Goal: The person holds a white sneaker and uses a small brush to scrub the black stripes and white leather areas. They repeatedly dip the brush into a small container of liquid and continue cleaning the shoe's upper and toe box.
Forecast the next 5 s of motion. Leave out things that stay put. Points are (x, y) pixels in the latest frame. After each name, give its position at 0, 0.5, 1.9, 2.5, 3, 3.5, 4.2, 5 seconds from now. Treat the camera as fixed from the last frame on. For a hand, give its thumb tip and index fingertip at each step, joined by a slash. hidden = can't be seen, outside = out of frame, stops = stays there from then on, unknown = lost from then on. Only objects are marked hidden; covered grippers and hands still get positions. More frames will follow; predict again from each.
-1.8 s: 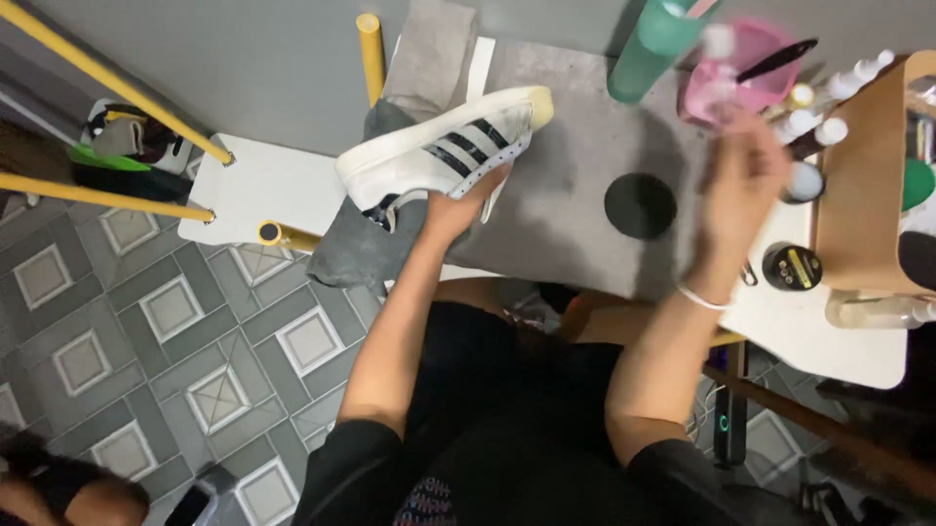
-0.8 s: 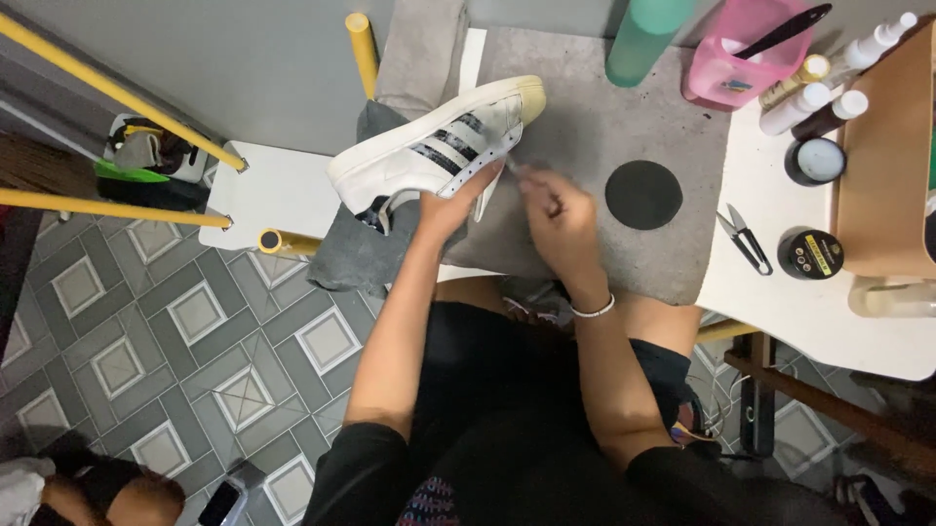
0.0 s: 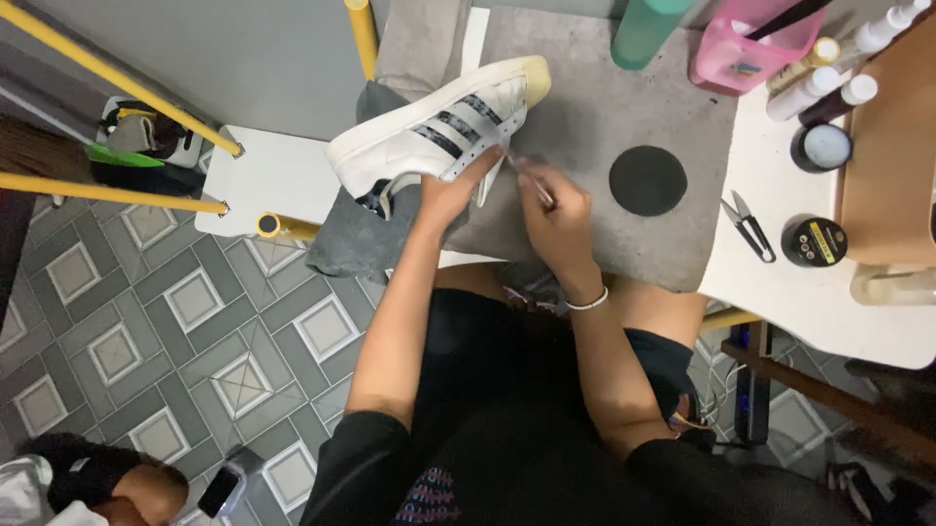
small clear toothbrush: (521, 169) (491, 185) (493, 179) (508, 170) (518, 161) (513, 157) (514, 160) (480, 160)
left hand: (498, 143)/(486, 137) (502, 144)/(492, 143) (501, 148)/(476, 121) (501, 130)/(481, 116) (497, 126)/(464, 113) (498, 142)/(479, 121) (493, 167)/(478, 153) (386, 189)/(424, 199)
right hand: (512, 184)/(513, 182) (500, 187)/(501, 183) (501, 190)/(498, 184) (512, 174)/(509, 171) (516, 176)/(512, 171) (515, 171)/(511, 170) (520, 164)/(515, 159) (490, 170)/(485, 159)

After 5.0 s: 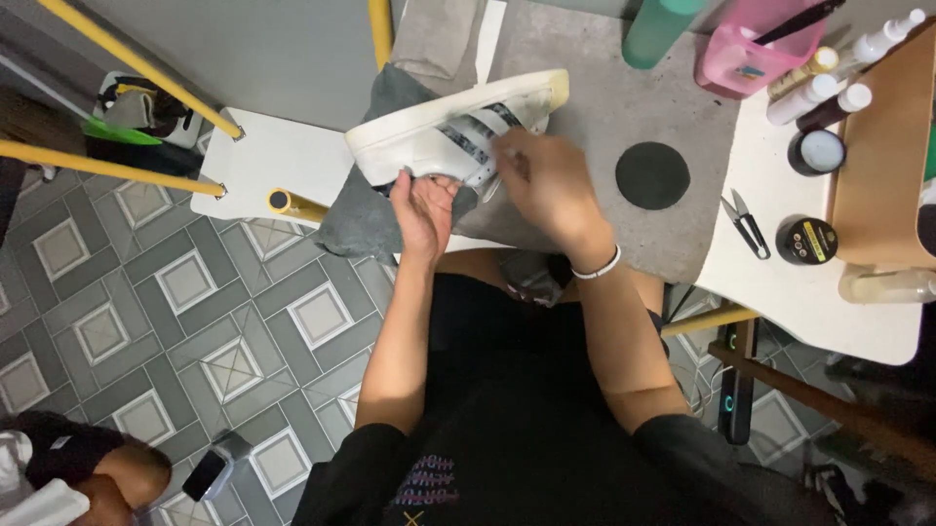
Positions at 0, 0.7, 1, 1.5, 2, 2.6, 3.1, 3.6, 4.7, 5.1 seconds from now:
white sneaker with black stripes: (453, 129) (455, 137) (451, 135) (455, 136) (455, 132) (459, 132) (458, 127) (459, 127) (510, 78) (538, 64)
small clear toothbrush: (493, 143) (522, 144) (528, 140) (521, 146) (543, 138) (550, 143) (562, 134) (560, 135) (583, 143) (602, 140)
left hand: (396, 171)/(432, 183) (401, 169)/(434, 194) (398, 170)/(433, 197) (396, 168)/(432, 193) (393, 172)/(426, 189) (394, 161)/(425, 191) (389, 162)/(433, 166) (387, 162)/(434, 148) (377, 79)/(453, 25) outside
right hand: (503, 153)/(497, 142) (528, 156)/(523, 149) (527, 158)/(525, 154) (532, 147)/(526, 142) (550, 149)/(544, 140) (554, 145)/(552, 135) (559, 146)/(555, 142) (573, 141)/(570, 133) (595, 165)/(590, 151) (628, 163)/(623, 150)

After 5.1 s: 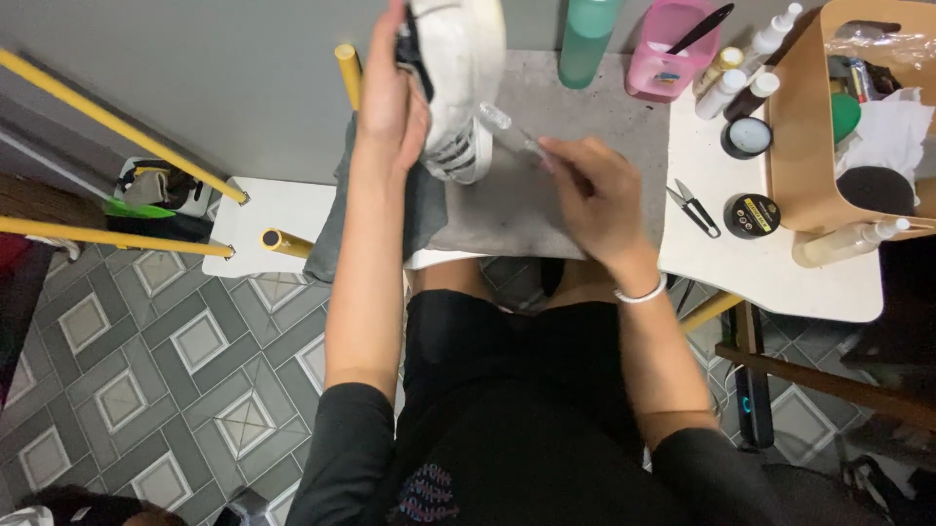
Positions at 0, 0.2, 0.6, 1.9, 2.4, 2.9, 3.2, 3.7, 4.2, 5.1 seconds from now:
white sneaker with black stripes: (456, 85) (477, 92) (471, 101) (461, 101) (461, 104) (426, 111) (429, 106) (432, 96) (428, 100) (438, 115)
small clear toothbrush: (524, 140) (520, 98) (511, 108) (485, 113) (483, 138) (489, 144) (483, 151) (475, 139) (453, 153) (497, 161)
left hand: (401, 4)/outside (439, 18)/(464, 28) (395, 16)/(468, 10) (365, 28)/(473, 34) (349, 34)/(468, 32) (320, 39)/(381, 7) (317, 44)/(390, 10) (312, 42)/(355, 4) (314, 27)/(411, 6) (321, 51)/(335, 38)
right hand: (550, 157)/(541, 146) (560, 122)/(551, 109) (554, 130)/(536, 114) (523, 142)/(508, 129) (527, 148)/(509, 131) (541, 146)/(517, 136) (537, 145)/(513, 139) (524, 142)/(499, 133) (493, 147)/(484, 147) (546, 171)/(526, 156)

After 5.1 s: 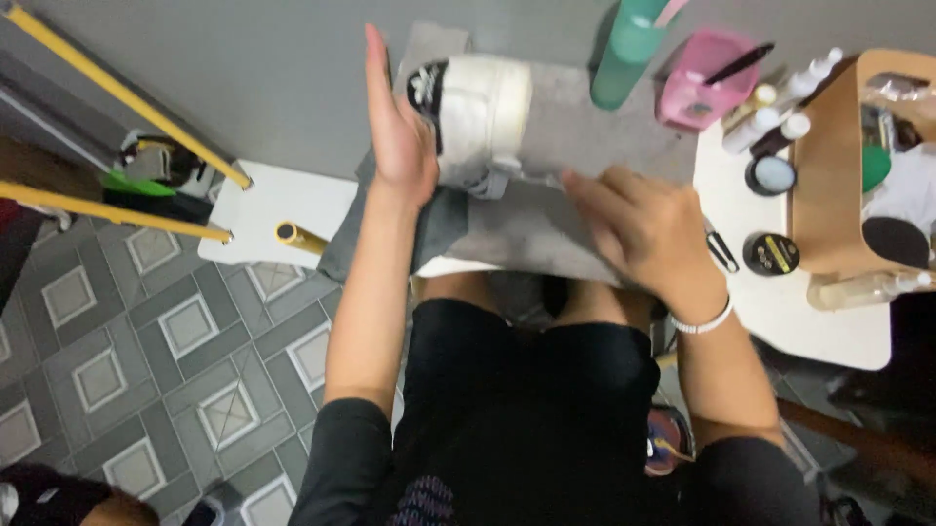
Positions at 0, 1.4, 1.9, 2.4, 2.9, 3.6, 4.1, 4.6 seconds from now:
white sneaker with black stripes: (475, 120) (528, 193) (519, 169) (514, 178) stops
small clear toothbrush: (538, 174) (780, 86) (715, 113) (643, 142) (566, 174) (552, 210) (554, 204) (551, 186)
left hand: (368, 45)/(375, 30) (504, 226)/(490, 232) (499, 252)/(484, 256) (486, 259)/(492, 246) (482, 248)/(492, 246) (481, 247)/(490, 245) (483, 248)/(493, 234) (480, 179)/(485, 199)
right hand: (589, 188)/(570, 171) (783, 92)/(790, 80) unknown

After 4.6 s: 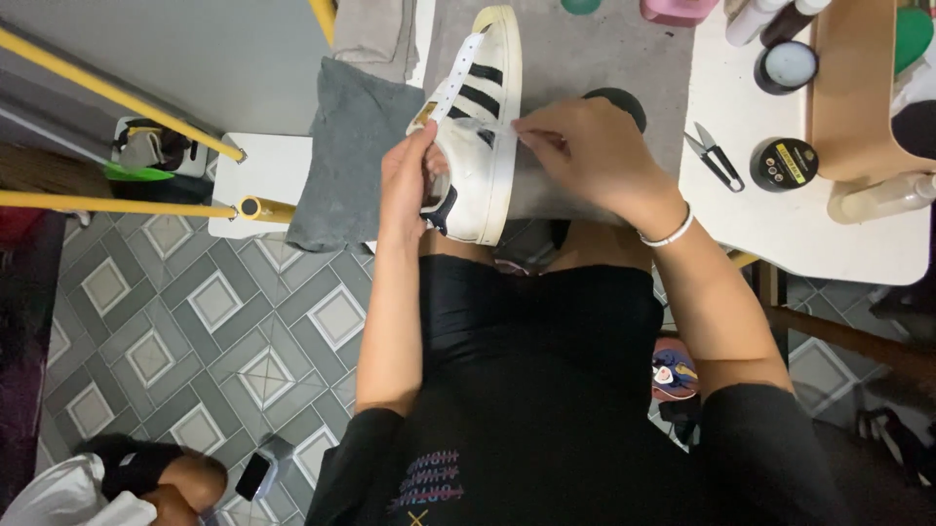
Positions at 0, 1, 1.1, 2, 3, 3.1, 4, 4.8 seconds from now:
small clear toothbrush: (500, 126) (469, 129) (473, 114) (474, 115) (478, 134) (480, 140) (511, 171) (514, 172)
right hand: (524, 148)/(511, 144) (490, 125)/(486, 136) (486, 127)/(488, 144) (495, 126)/(486, 127) (497, 147)/(487, 146) (507, 138)/(493, 133) (529, 165)/(525, 160) (529, 188)/(516, 186)

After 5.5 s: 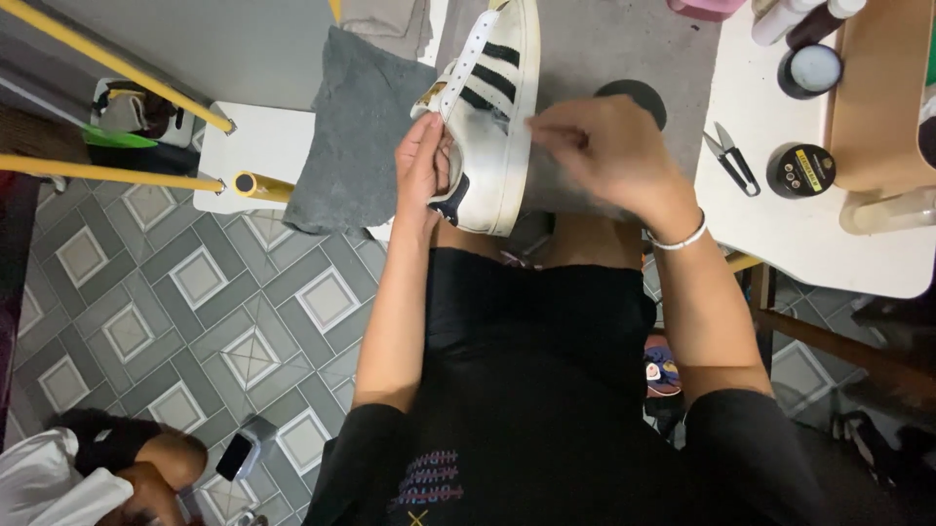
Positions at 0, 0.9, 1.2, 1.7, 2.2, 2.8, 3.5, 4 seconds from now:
small clear toothbrush: (515, 124) (495, 101) (496, 106) (503, 114) (514, 75) (513, 84) (496, 118) (499, 110)
right hand: (535, 145)/(518, 139) (518, 111)/(504, 108) (515, 116)/(501, 117) (528, 112)/(518, 108) (534, 97)/(522, 92) (529, 98)/(525, 104) (520, 111)/(512, 112) (527, 120)/(514, 116)

